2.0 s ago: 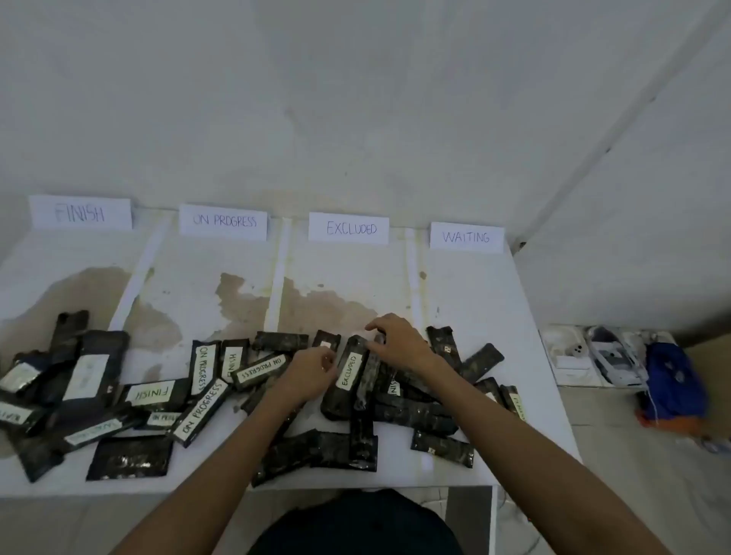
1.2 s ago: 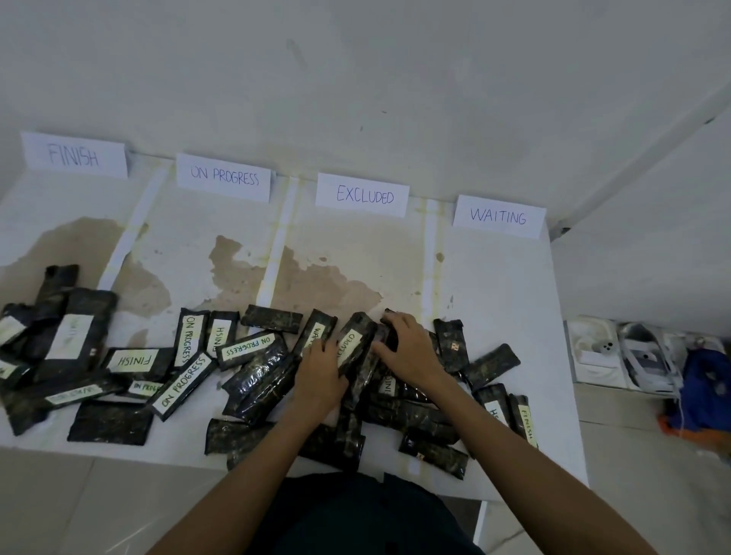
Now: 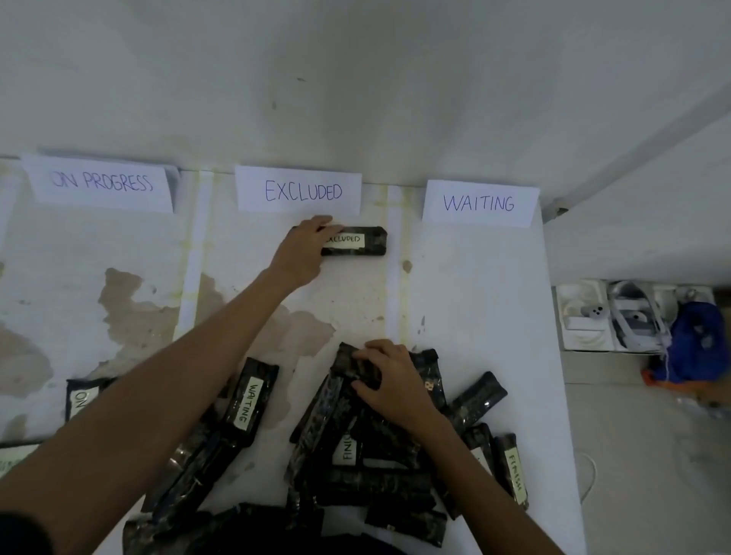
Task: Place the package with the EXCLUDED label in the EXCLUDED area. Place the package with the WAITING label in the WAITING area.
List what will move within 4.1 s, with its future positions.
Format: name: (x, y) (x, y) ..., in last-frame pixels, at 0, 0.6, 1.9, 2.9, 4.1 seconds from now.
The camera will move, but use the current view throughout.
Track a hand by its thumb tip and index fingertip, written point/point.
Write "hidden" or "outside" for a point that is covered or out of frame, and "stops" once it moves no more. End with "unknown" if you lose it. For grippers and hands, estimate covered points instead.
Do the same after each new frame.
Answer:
flat black EXCLUDED package: (363, 368) (375, 343) (242, 244) stops
small black WAITING package: (248, 400) (248, 400) (248, 400) (246, 390) (454, 313)
left hand: (317, 257)/(334, 225) (338, 339)/(345, 325) (237, 271)/(242, 230) (219, 372)/(223, 347) (374, 333)/(383, 305)
right hand: (353, 380)/(355, 353) (390, 347)/(378, 325) (326, 344)/(318, 330) (219, 407)/(266, 353) (468, 333)/(452, 305)

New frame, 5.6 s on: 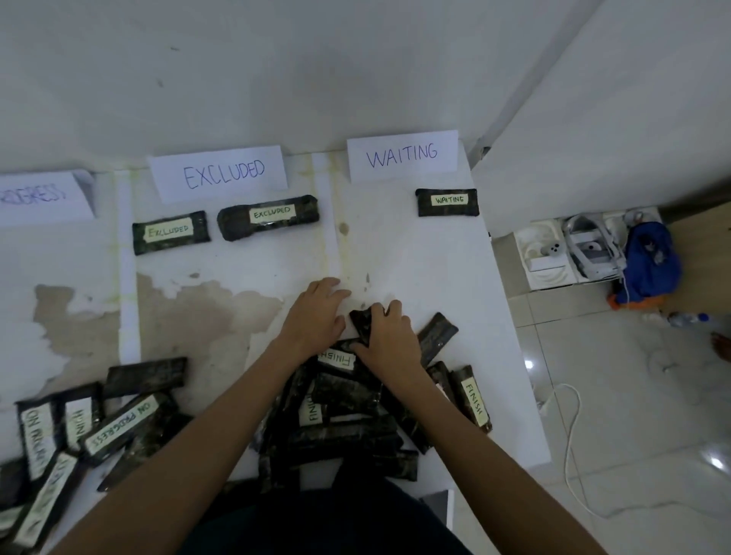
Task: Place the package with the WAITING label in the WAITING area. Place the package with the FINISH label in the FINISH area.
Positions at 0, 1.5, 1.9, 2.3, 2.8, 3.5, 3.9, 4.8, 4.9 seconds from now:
black FINISH package: (365, 327) (297, 313) (147, 352) outside outside outside outside stops
left hand: (339, 318)/(345, 292) (285, 348)/(279, 302) (127, 400)/(120, 348) outside outside outside outside outside outside
right hand: (351, 344)/(375, 315) (295, 310)/(311, 297) (141, 392)/(159, 321) outside outside outside outside outside outside

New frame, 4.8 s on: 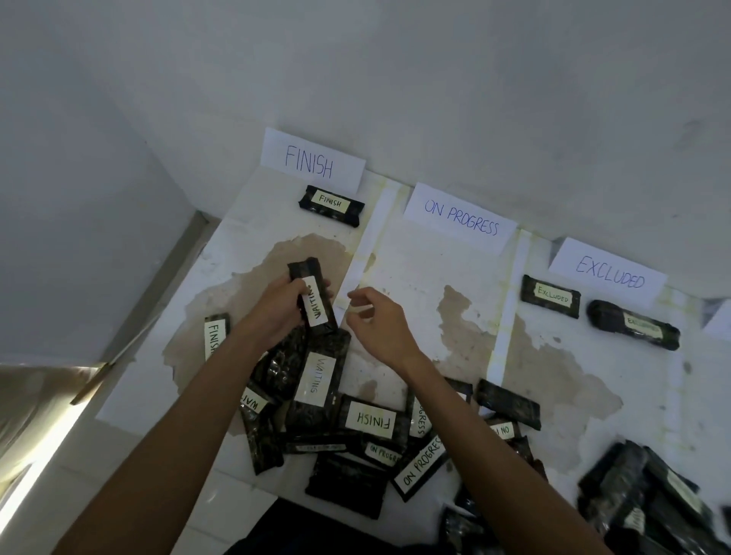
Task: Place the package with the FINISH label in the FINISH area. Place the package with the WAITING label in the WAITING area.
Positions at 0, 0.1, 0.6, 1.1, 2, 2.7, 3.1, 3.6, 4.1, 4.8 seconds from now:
slim black WAITING package: (313, 298) (317, 300) (342, 324) (429, 360) (721, 426) (720, 363) stops
slim black FINISH package: (680, 490) (680, 490) (680, 490) (680, 490) (680, 490) (680, 490) (680, 490) (686, 472) (712, 462) (610, 405)
left hand: (307, 290)/(317, 275) (311, 292)/(323, 278) (352, 313)/(358, 299) (433, 353)/(432, 322) (665, 399)/(665, 370) (656, 392)/(657, 374) (658, 404)/(660, 388) (654, 448)/(657, 430) (696, 461)/(703, 453) (595, 428)/(599, 378)
right hand: (350, 313)/(349, 295) (347, 314)/(345, 296) (365, 324)/(373, 274) (440, 381)/(443, 339) outside (729, 379)/outside (720, 415)/(715, 390) (674, 480)/(677, 438) (724, 447)/(708, 451) (627, 428)/(635, 394)

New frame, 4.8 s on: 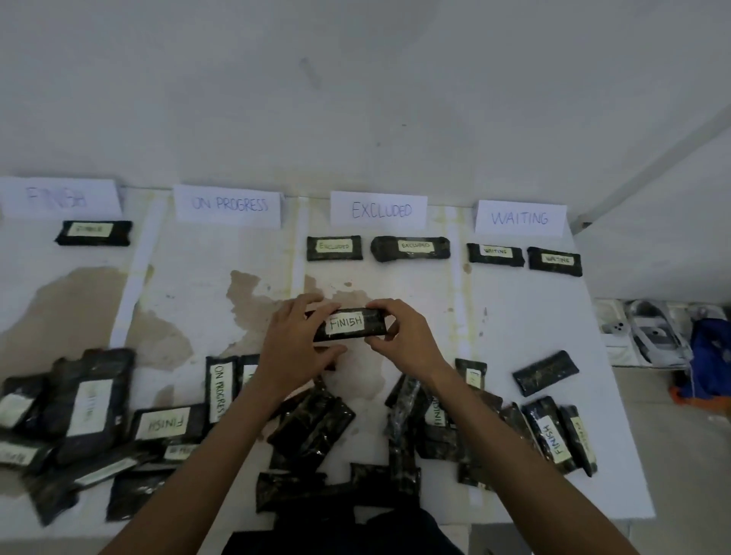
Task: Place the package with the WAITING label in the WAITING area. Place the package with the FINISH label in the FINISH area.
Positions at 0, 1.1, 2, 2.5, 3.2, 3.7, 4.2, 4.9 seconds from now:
slim black FINISH package: (346, 324) (25, 269) (18, 237) (18, 237) (18, 237) (18, 237) hidden hidden
large black WAITING package: (94, 405) (94, 405) (94, 405) (92, 390) (142, 348) (303, 352) (469, 332) (526, 308)
left hand: (341, 349)/(334, 304) (7, 285)/(16, 257) (30, 285)/(27, 268) (38, 388)/(51, 377) (69, 370)/(72, 343) (234, 370)/(241, 337) (403, 331)/(411, 303) (461, 317)/(462, 298)
right hand: (368, 339)/(367, 306) (132, 300)/(141, 287) (134, 309)/(123, 295) (43, 408)/(111, 354) (131, 381)/(137, 322) (286, 383)/(301, 336) (467, 359)/(471, 313) (521, 328)/(517, 294)

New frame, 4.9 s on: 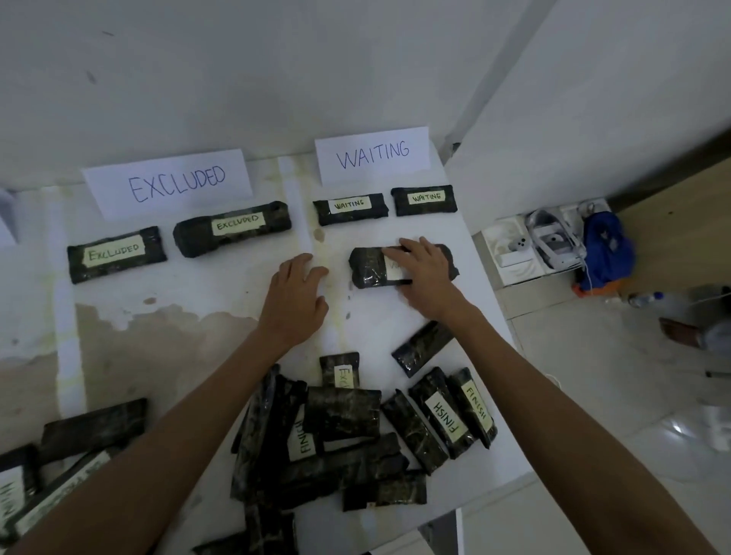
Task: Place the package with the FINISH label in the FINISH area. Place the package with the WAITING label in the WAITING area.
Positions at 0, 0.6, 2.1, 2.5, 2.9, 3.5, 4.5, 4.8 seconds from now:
large black WAITING package: (403, 264) (413, 243) stops
small black WAITING package: (424, 347) (424, 347) (381, 332) (441, 290) (445, 285) (453, 285) stops
black FINISH package: (474, 406) (474, 406) (474, 406) (474, 406) (474, 406) (473, 397) outside outside
left hand: (319, 302)/(319, 275) (325, 300)/(329, 272) (312, 347)/(320, 323) (341, 330)/(349, 299) (373, 327)/(377, 294) (362, 354)/(366, 321) outside outside
right hand: (399, 292)/(387, 252) (422, 284)/(400, 251) (379, 355)/(375, 311) (453, 296)/(434, 267) (458, 300)/(442, 268) (463, 415)/(469, 372) outside outside

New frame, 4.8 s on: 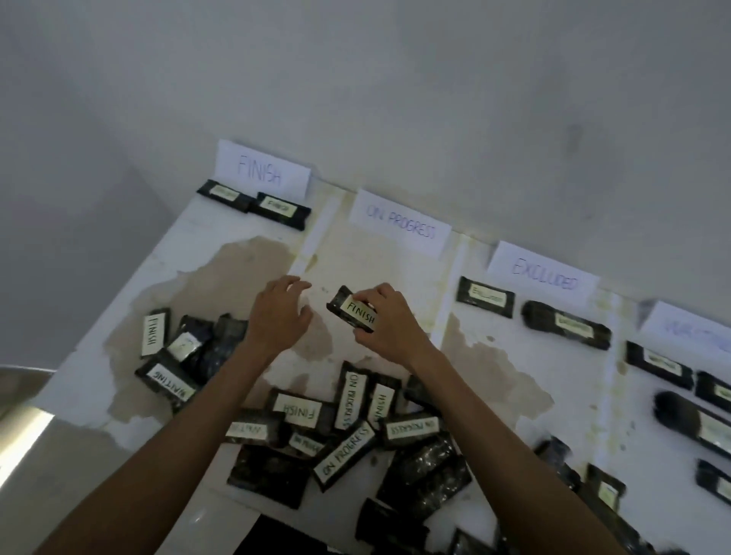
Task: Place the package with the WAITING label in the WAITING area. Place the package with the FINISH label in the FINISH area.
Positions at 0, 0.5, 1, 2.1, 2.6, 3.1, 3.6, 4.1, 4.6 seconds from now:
black FINISH package: (358, 311) (275, 252) (265, 241) stops
short black FINISH package: (154, 333) (154, 333) hidden (161, 271) (199, 222) stops
black ON PROGRESS package: (223, 343) (223, 343) (223, 343) (223, 343) (223, 343) (223, 343) (227, 350) (251, 320) (292, 318)
left hand: (304, 308)/(305, 285) (228, 279)/(225, 261) (207, 269)/(209, 254) (163, 275)/(139, 248) (199, 229)/(186, 212) (201, 238)/(191, 225) (182, 318)/(190, 305) (216, 313)/(225, 298) (294, 320)/(279, 292)
right hand: (356, 330)/(356, 296) (276, 265)/(277, 241) (266, 254)/(262, 234) (229, 304)/(229, 293) (251, 294)/(244, 283) (245, 299)/(241, 292) (248, 329)/(238, 327) (260, 328)/(261, 296) (296, 325)/(304, 322)

